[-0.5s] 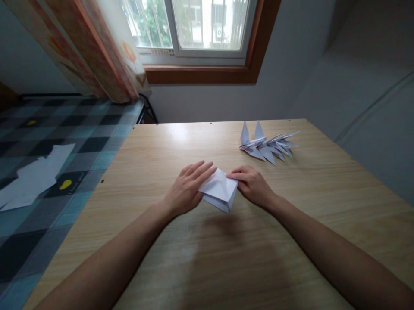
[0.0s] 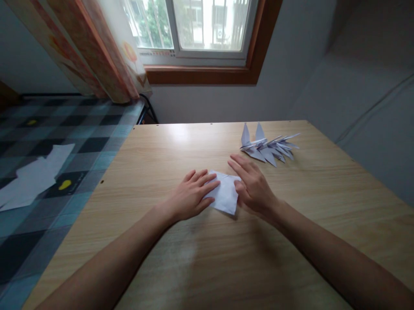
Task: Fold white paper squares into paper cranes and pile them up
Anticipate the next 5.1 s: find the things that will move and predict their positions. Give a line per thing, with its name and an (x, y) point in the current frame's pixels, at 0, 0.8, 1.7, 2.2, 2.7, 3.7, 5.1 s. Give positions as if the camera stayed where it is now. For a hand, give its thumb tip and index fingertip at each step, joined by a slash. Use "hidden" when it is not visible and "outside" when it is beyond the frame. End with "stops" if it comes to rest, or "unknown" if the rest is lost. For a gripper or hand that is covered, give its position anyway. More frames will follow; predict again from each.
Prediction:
left hand: (213, 198)/(220, 184) (214, 199)/(214, 175) (216, 202)/(215, 199) (214, 190)/(214, 190) (212, 199)/(219, 199) (217, 206)/(221, 184) (221, 207)/(221, 184)
right hand: (235, 183)/(225, 164) (223, 206)/(221, 179) (240, 198)/(234, 201) (235, 192)/(234, 192) (242, 200)/(240, 208) (244, 187)/(237, 186) (236, 200)/(229, 202)

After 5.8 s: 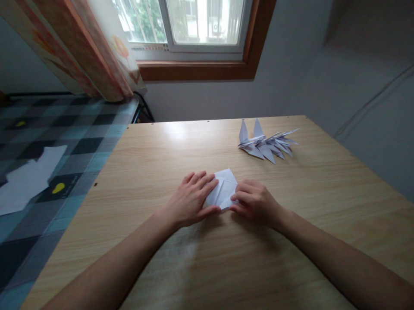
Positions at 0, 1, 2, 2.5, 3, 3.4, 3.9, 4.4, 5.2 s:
folded white paper square: (222, 189) (222, 185) (223, 181) (222, 179) (221, 184) (218, 186) (219, 187) stops
left hand: (220, 209)/(219, 183) (219, 200)/(211, 195) (213, 194)/(206, 198) (212, 193)/(206, 198) (224, 207)/(215, 185) (204, 187)/(210, 180) (212, 202)/(214, 197) (214, 199)/(213, 195) (213, 188)/(218, 169)
right hand: (229, 207)/(234, 204) (231, 199)/(231, 179) (242, 184)/(239, 178) (243, 188)/(237, 185) (233, 200)/(231, 200) (233, 204)/(214, 191) (234, 201)/(223, 196) (242, 202)/(227, 201) (228, 204)/(222, 206)

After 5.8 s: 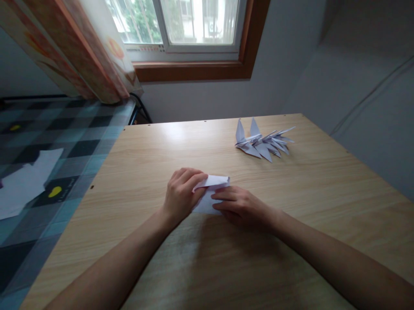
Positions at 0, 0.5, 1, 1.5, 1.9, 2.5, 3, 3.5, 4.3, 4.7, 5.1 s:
folded white paper square: (211, 192) (212, 193) (208, 195) (218, 185) (221, 181) (222, 184) (223, 185) (223, 186) (224, 187) (220, 197) (221, 206)
left hand: (204, 182)/(207, 180) (211, 192)/(213, 189) (207, 184)/(204, 188) (205, 185)/(204, 185) (220, 204)/(215, 202) (217, 204)/(218, 205) (218, 208)/(223, 203) (219, 209)/(223, 205) (220, 209)/(223, 205) (216, 194)/(214, 184) (214, 195)/(216, 197)
right hand: (221, 209)/(215, 211) (218, 214)/(212, 216) (218, 215)/(210, 213) (219, 209)/(214, 198) (221, 202)/(221, 199) (228, 194)/(222, 196) (228, 189)/(233, 164) (225, 188)/(226, 170) (234, 177)/(231, 176) (233, 182)/(226, 181) (226, 193)/(221, 195)

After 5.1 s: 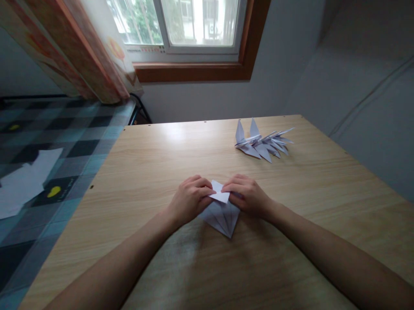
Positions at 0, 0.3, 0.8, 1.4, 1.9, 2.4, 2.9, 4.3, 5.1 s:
folded white paper square: (221, 206) (220, 204) (219, 219) (220, 207) (221, 200) (219, 201) (219, 199) (220, 194) (216, 203)
left hand: (215, 195)/(216, 197) (210, 189)/(211, 186) (216, 193)/(208, 204) (211, 185)/(204, 195) (205, 189)/(215, 192) (215, 196)/(214, 197) (215, 196)/(213, 197) (216, 204)/(217, 204) (201, 185)/(204, 186)
right hand: (226, 193)/(221, 195) (228, 186)/(221, 184) (227, 188)/(226, 192) (225, 188)/(229, 193) (233, 185)/(226, 190) (223, 201)/(223, 197) (221, 237)/(220, 194) (227, 203)/(227, 210) (227, 199)/(221, 183)

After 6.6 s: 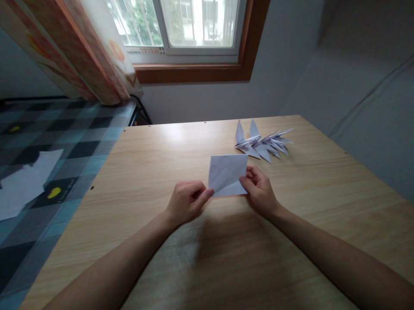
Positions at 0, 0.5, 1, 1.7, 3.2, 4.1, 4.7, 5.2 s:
folded white paper square: (228, 176) (224, 200) (219, 202) (219, 195) (217, 186) stops
left hand: (212, 189)/(201, 203) (214, 195)/(211, 192) (220, 210)/(223, 184) (217, 198)/(212, 176) (219, 207)/(216, 182) (204, 191)/(208, 190) (211, 199)/(212, 199) (207, 200)/(212, 194)
right hand: (239, 178)/(236, 171) (235, 182)/(227, 170) (215, 215)/(217, 182) (220, 218)/(220, 195) (232, 196)/(232, 202) (221, 200)/(217, 197) (223, 200)/(212, 194) (232, 195)/(221, 195)

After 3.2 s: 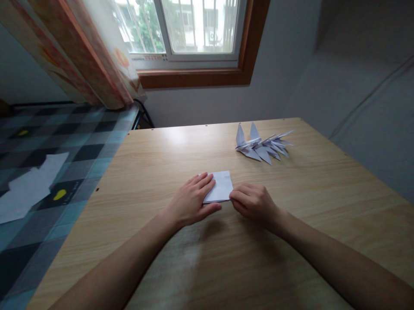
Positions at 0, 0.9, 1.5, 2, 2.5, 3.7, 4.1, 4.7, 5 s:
left hand: (221, 207)/(217, 183) (206, 191)/(210, 191) (213, 200)/(213, 199) (209, 201)/(214, 195) (216, 195)/(215, 194) (207, 184)/(207, 161) (204, 182)/(209, 171) (211, 181)/(210, 185) (209, 180)/(209, 185)
right hand: (233, 196)/(233, 203) (223, 201)/(218, 198) (224, 201)/(213, 195) (233, 196)/(222, 196) (231, 198)/(225, 199) (231, 201)/(217, 201) (226, 207)/(213, 208) (223, 212)/(212, 209) (222, 218)/(211, 210)

